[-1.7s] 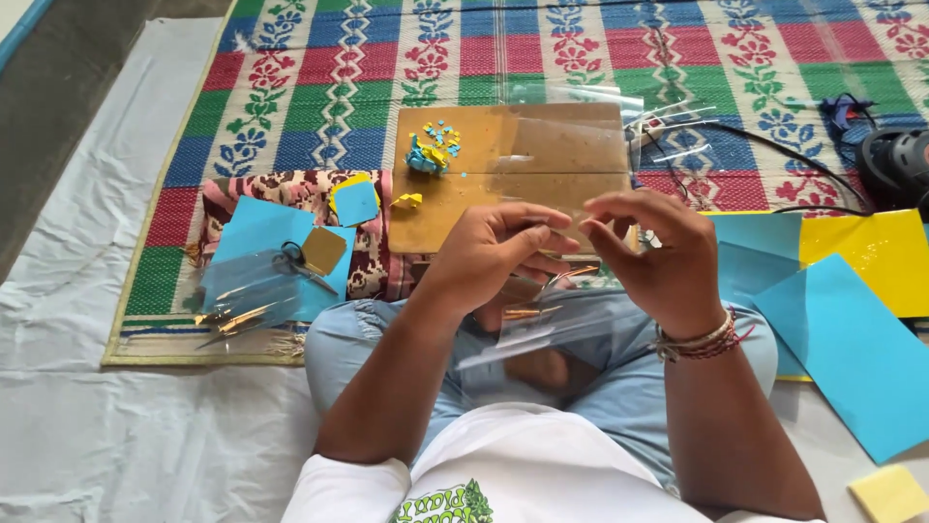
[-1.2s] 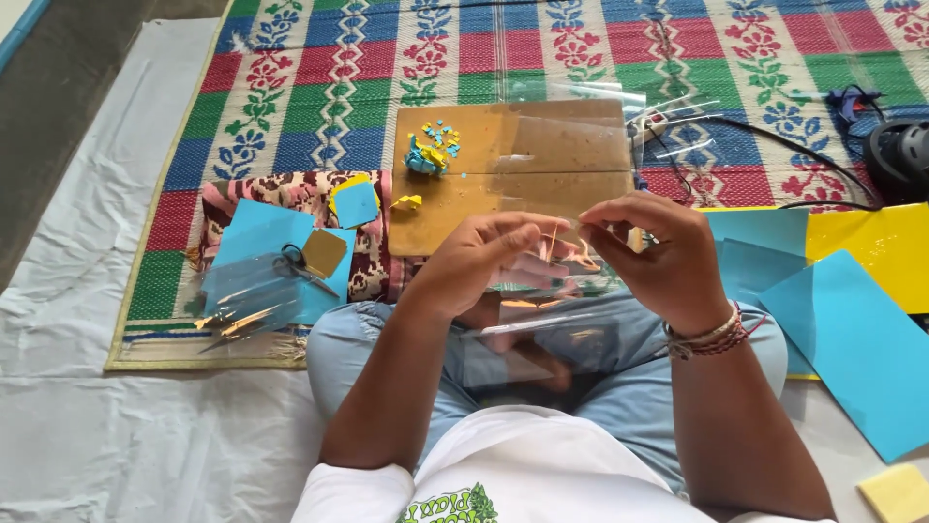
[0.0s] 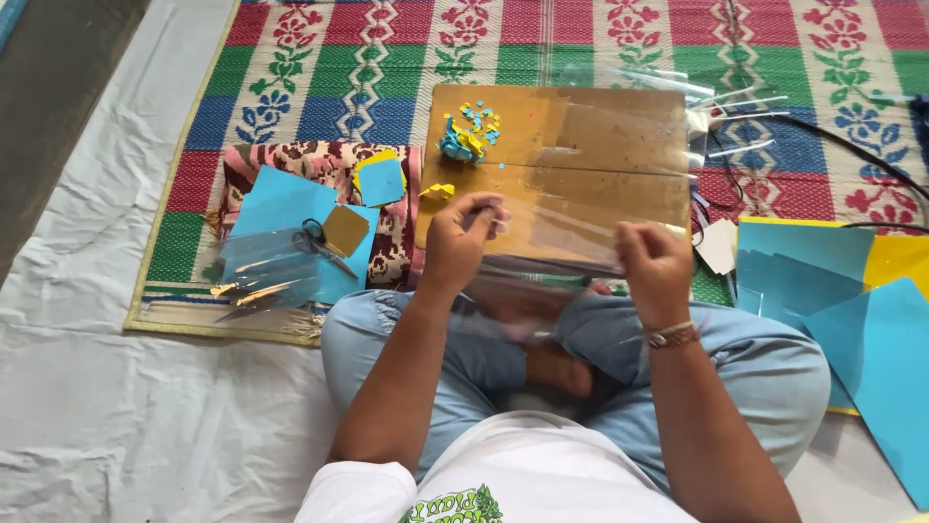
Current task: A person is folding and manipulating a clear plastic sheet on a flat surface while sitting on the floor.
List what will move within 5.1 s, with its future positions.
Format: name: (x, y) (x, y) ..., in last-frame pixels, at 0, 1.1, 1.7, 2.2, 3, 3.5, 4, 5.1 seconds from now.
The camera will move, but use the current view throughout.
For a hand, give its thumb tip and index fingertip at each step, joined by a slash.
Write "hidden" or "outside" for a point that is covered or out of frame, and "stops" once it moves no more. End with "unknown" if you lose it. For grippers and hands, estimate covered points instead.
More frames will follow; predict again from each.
clear plastic sheet: (544, 269) (514, 257) (520, 263) (514, 272) (520, 263) (503, 276) (497, 279) (505, 282)
brown wooden board: (555, 174) (556, 180) (561, 193) (554, 192) (569, 198) (569, 198) (574, 199) (575, 220)
left hand: (491, 213)/(502, 203) (455, 219)/(467, 211) (464, 216)/(476, 206) (464, 221)/(476, 211) (471, 219)/(486, 204) (465, 221)/(481, 209) (465, 218)/(481, 204) (469, 218)/(483, 201)
right hand: (621, 230)/(616, 236) (537, 277)/(553, 281) (531, 278)/(541, 287) (528, 288)/(528, 286) (505, 410)/(528, 372) (555, 328)/(543, 302) (594, 256)/(579, 254) (602, 295)/(591, 294)

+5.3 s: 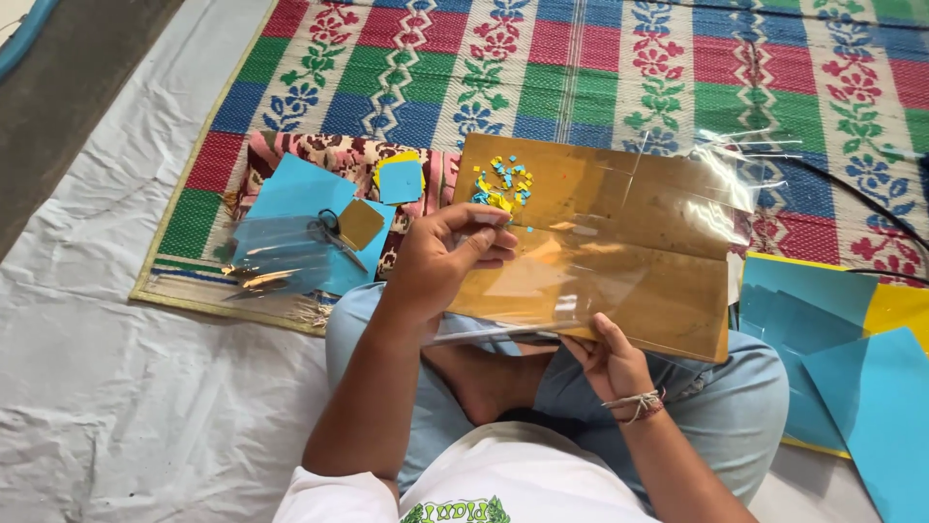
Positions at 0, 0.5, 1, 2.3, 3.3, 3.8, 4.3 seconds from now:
clear plastic sheet: (520, 295) (520, 295) (513, 294) (528, 300) (533, 312) (550, 320) (557, 333)
brown wooden board: (591, 243) (595, 239) (591, 236) (605, 245) stops
left hand: (487, 231)/(504, 216) (490, 233)/(504, 218) (493, 235)/(507, 220) (502, 238)/(517, 225) (506, 247)/(519, 230) (547, 275)/(561, 257) (569, 287)/(578, 273)
right hand: (603, 320)/(592, 318) (601, 313)/(587, 312) (571, 335)/(561, 308) (545, 348)/(553, 326) (643, 396)/(635, 384) (605, 289)/(605, 255) (595, 277)/(595, 270)

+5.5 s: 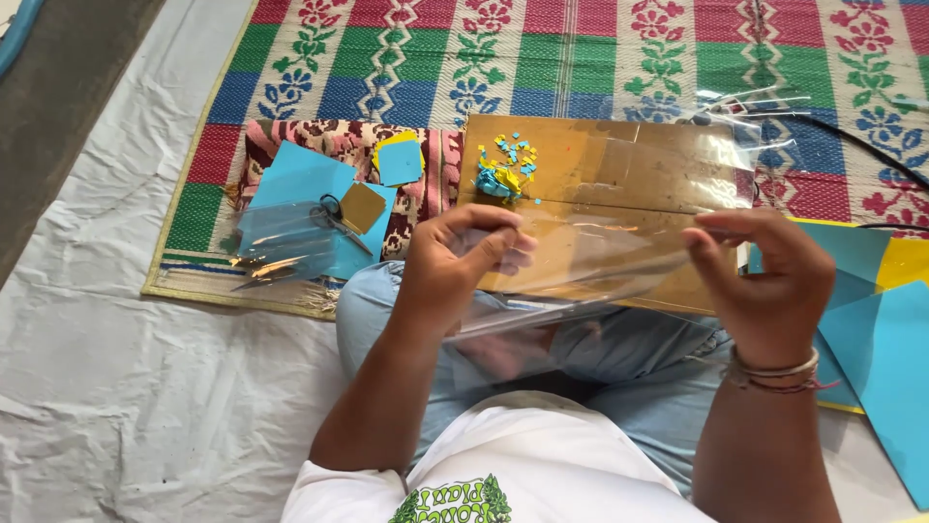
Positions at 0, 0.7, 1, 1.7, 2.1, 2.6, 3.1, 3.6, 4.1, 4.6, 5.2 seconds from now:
clear plastic sheet: (566, 291) (607, 293) (616, 308) (617, 313) (607, 317) (606, 319) (610, 312) (607, 308) (597, 310) (599, 315) (599, 323)
left hand: (511, 241)/(516, 226) (513, 230)/(518, 168) (583, 244)/(591, 214) (605, 258)/(614, 249) (607, 265)/(616, 255) (600, 267)/(606, 251) (621, 256)/(626, 252) (610, 258)/(613, 266) (600, 263)/(609, 266) (593, 264)/(599, 274) (596, 270)/(597, 282)
right hand: (680, 241)/(703, 219) (720, 234)/(710, 206) (684, 252)/(670, 221) (658, 263)/(645, 238) (642, 269)/(635, 248) (648, 256)/(650, 238) (641, 246)/(635, 239) (635, 264)/(633, 256) (618, 267)/(617, 254) (617, 272)/(616, 252) (618, 265)/(615, 262)

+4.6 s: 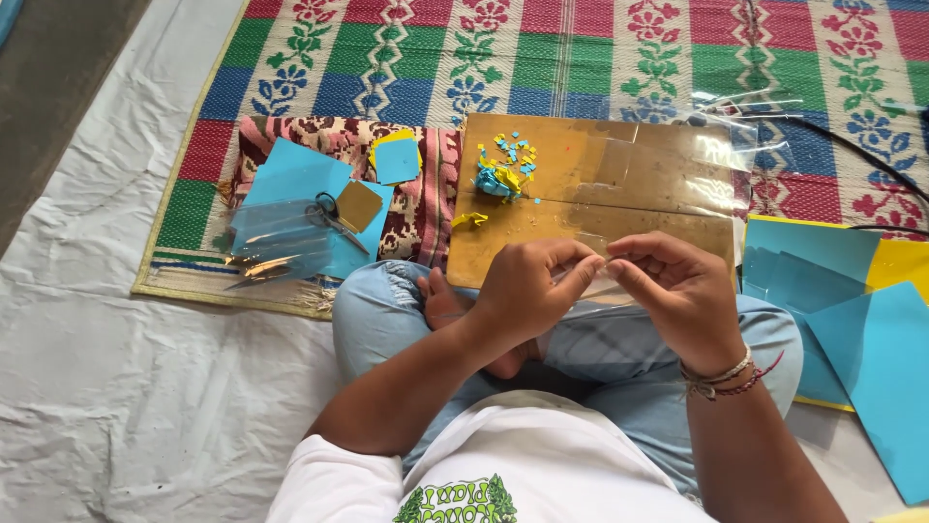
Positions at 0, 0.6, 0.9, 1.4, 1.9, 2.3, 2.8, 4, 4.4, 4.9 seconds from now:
left hand: (590, 262)/(596, 271) (594, 267)/(594, 280) (597, 270)/(596, 281) (596, 274)/(595, 285) (590, 270)/(592, 279) (578, 249)/(589, 240) (583, 291)/(585, 287) (577, 284)/(584, 285) (577, 288)/(578, 293) (576, 292)/(577, 302)
right hand: (613, 269)/(612, 250) (614, 263)/(611, 259) (611, 268)/(605, 267) (616, 266)/(607, 280) (627, 253)/(603, 274) (622, 254)/(616, 270) (616, 259)/(610, 270) (609, 268)/(610, 276) (610, 271)/(611, 279) (603, 283)/(599, 277)

